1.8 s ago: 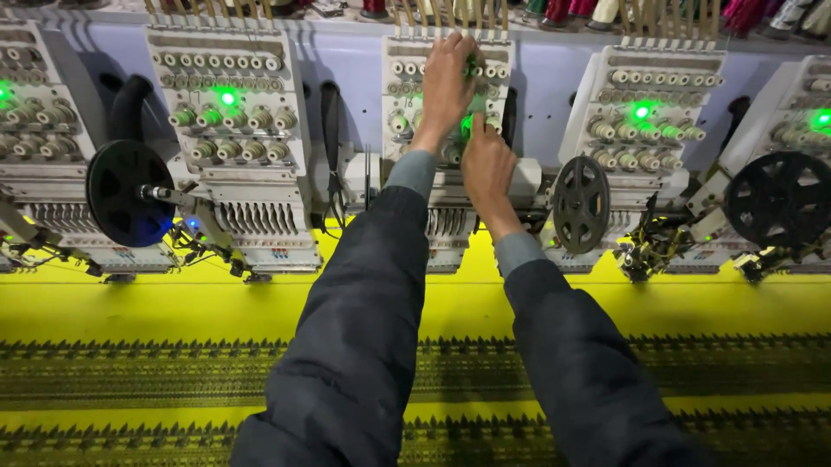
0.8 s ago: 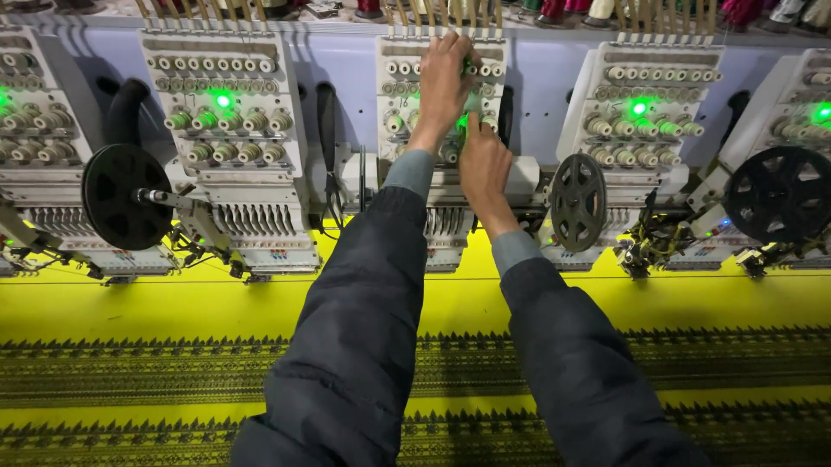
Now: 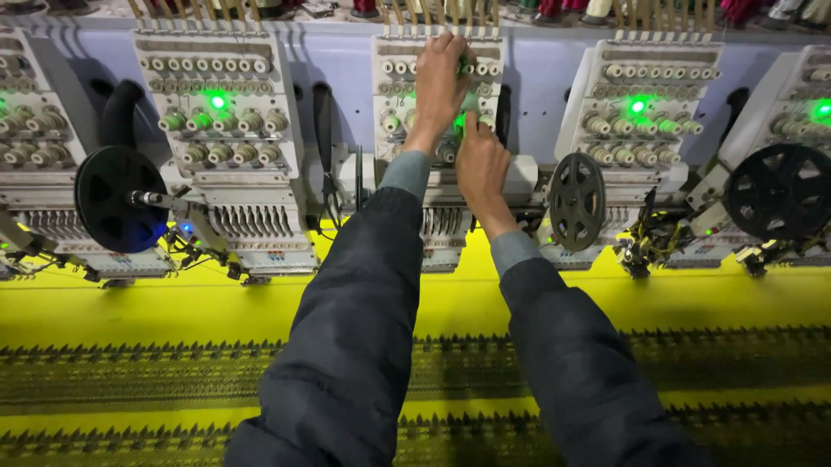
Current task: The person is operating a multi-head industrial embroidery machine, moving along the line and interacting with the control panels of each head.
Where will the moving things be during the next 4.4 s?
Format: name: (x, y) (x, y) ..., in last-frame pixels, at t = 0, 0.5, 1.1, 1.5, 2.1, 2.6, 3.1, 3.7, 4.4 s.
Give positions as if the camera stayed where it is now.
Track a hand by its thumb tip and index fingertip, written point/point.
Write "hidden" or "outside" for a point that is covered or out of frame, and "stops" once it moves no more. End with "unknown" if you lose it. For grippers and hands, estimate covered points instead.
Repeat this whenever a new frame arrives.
left hand: (464, 72)/(470, 62) (475, 75)/(474, 61) (476, 73)/(477, 63) (486, 76)/(477, 65) (461, 84)/(480, 61) (472, 82)/(478, 65) (543, 66)/(561, 48) (645, 80)/(673, 60) (667, 55)/(671, 60)
right hand: (474, 132)/(473, 110) (473, 131)/(473, 108) (474, 133)/(473, 108) (474, 131)/(474, 111) (574, 133)/(545, 130) (644, 165)/(639, 147) (654, 160)/(646, 158) (644, 166)/(636, 175) (646, 163)/(637, 169)

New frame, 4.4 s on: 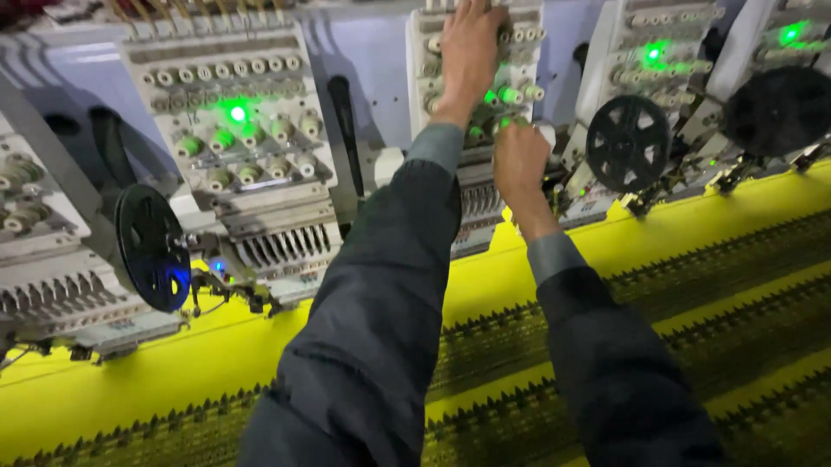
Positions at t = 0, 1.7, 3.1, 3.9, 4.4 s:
left hand: (501, 20)/(507, 25) (499, 19)/(520, 2) (507, 26)/(517, 18) (512, 35)/(522, 20) (504, 33)/(512, 27)
right hand: (513, 137)/(506, 145) (507, 138)/(501, 135) (511, 109)/(524, 83) (532, 101)/(525, 84) (530, 106)/(523, 91)

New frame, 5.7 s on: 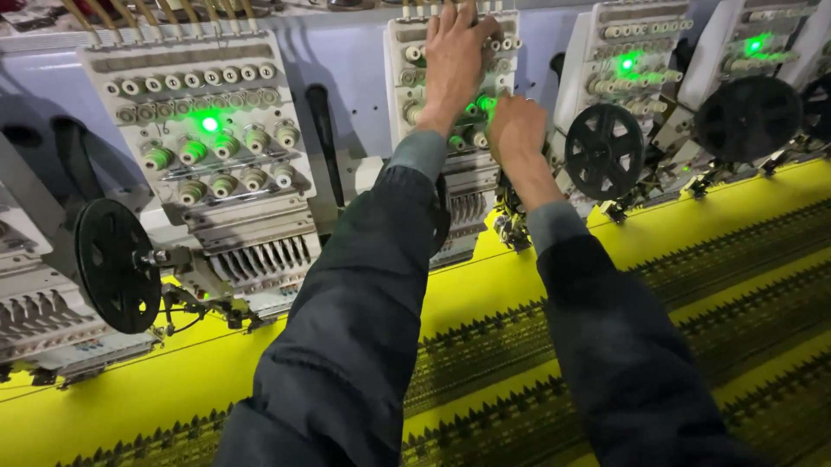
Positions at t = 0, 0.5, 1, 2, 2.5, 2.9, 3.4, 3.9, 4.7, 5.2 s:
white thread tension knob: (505, 104) (508, 106) (508, 105) (509, 107) (508, 106) (491, 119) (491, 119) (491, 119) hidden hidden
left hand: (491, 35)/(496, 30) (491, 33)/(495, 29) (492, 32)/(492, 27) (496, 52)/(494, 34) (493, 36)/(499, 32) (464, 55)/(502, 32) (485, 196)/(489, 202) outside/(496, 417) outside outside
right hand: (503, 121)/(504, 116) (506, 118)/(504, 111) (506, 118)/(505, 114) (505, 118)/(508, 118) (503, 117)/(510, 112) (491, 110)/(512, 134) (511, 228)/(515, 203) outside/(510, 447) outside outside

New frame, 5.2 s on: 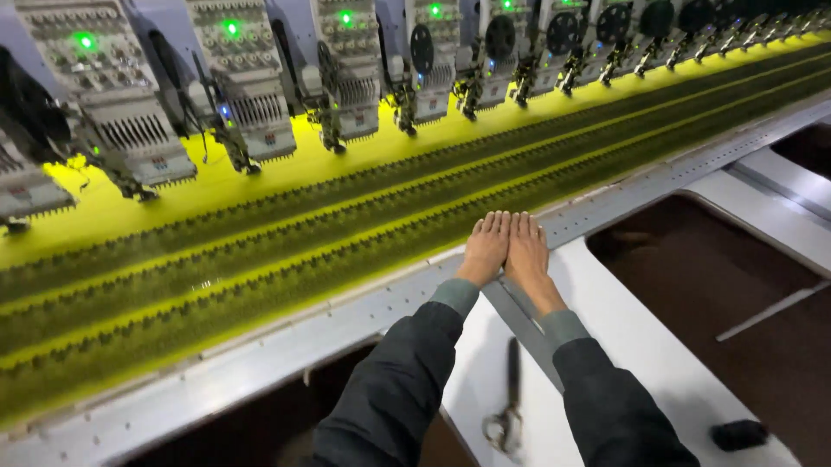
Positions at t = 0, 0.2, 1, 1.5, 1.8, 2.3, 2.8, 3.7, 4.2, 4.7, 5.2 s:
left hand: (503, 236)/(509, 212) (517, 254)/(521, 231) (529, 324)/(536, 292) (554, 306)/(555, 274) (563, 305)/(561, 268) (579, 279)/(576, 240) (556, 246)/(547, 215) (529, 198)/(523, 166) (503, 175)/(496, 148) (459, 158)/(451, 132) (424, 118)/(414, 96)
right hand: (508, 254)/(514, 215) (521, 275)/(526, 236) (543, 343)/(545, 295) (573, 319)/(566, 273) (582, 313)/(572, 267) (589, 287)/(579, 237) (559, 263)/(551, 217) (533, 193)/(529, 166) (508, 181)/(501, 151) (466, 155)/(455, 132) (424, 134)/(415, 97)

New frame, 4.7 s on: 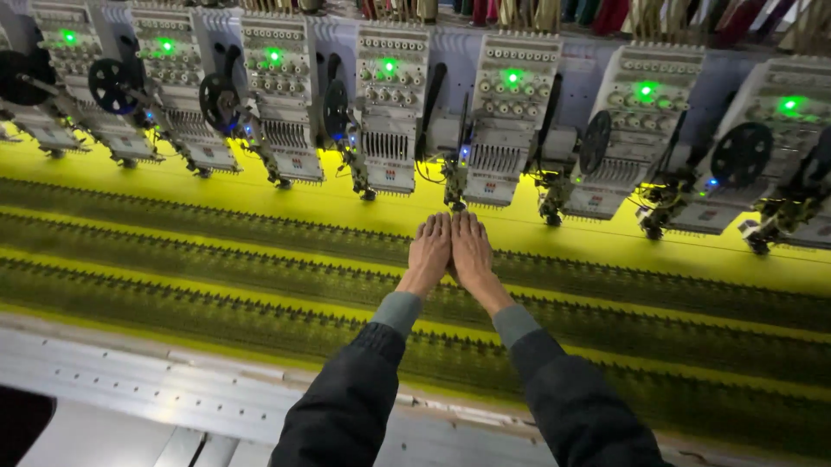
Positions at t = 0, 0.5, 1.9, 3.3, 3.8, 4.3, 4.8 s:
left hand: (442, 251)/(448, 216) (433, 187)/(435, 158) (399, 88)/(403, 83) (414, 47)/(411, 41) stops
right hand: (455, 251)/(452, 219) (435, 204)/(441, 160) (406, 75)/(407, 76) stops

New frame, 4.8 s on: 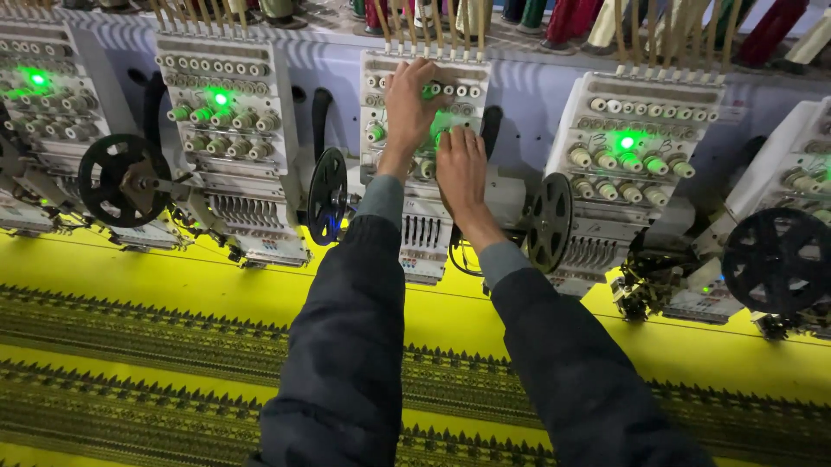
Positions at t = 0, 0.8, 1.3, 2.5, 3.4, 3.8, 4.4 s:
left hand: (457, 93)/(452, 83) (455, 94)/(452, 83) (458, 92)/(454, 83) (458, 95)/(454, 85) (440, 90)/(463, 81) (464, 103)/(465, 94) (665, 112)/(695, 100)
right hand: (445, 138)/(446, 140) (448, 140)/(448, 141) (446, 139)/(450, 141) (450, 143)/(450, 143) (497, 163)/(490, 147) (657, 187)/(659, 171) (657, 182)/(676, 154)

